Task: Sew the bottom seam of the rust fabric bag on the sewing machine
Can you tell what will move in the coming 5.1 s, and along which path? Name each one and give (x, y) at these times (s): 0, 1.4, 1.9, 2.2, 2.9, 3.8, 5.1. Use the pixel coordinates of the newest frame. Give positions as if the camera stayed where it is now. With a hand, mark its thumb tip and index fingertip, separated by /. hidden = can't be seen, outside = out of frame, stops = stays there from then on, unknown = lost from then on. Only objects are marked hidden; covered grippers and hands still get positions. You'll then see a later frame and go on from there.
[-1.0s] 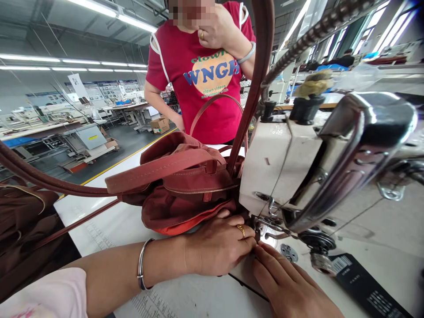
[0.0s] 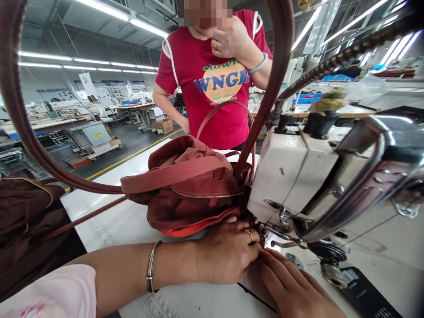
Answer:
rust fabric bag: (195, 188) (190, 184) (187, 184) (187, 185) (187, 184) (191, 188) (187, 187)
left hand: (253, 259)/(256, 252) (245, 239)/(248, 240) (250, 238)/(251, 236) (248, 236)/(247, 236) (250, 245)/(248, 244) (250, 245)/(246, 243) (241, 252)/(243, 252)
right hand: (286, 290)/(255, 261) (277, 259)/(262, 253) (283, 262)/(264, 256) (283, 262)/(264, 256) (283, 265)/(262, 258) (282, 288)/(250, 263) (269, 262)/(256, 252)

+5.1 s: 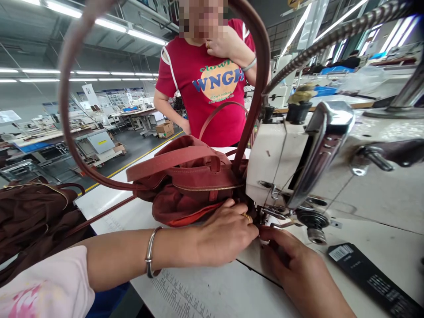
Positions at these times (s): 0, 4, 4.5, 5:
left hand: (245, 237)/(247, 237) (252, 242)/(261, 237) (251, 240)/(255, 238) (254, 234)/(255, 234)
right hand: (271, 244)/(259, 237) (296, 267)/(262, 245) unknown

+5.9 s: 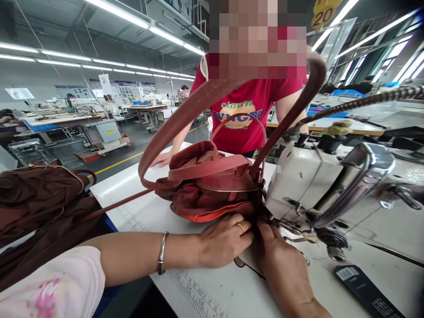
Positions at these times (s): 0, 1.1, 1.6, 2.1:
left hand: (245, 241)/(250, 237) (253, 225)/(256, 224) (251, 224)/(261, 223) (252, 226)/(257, 223)

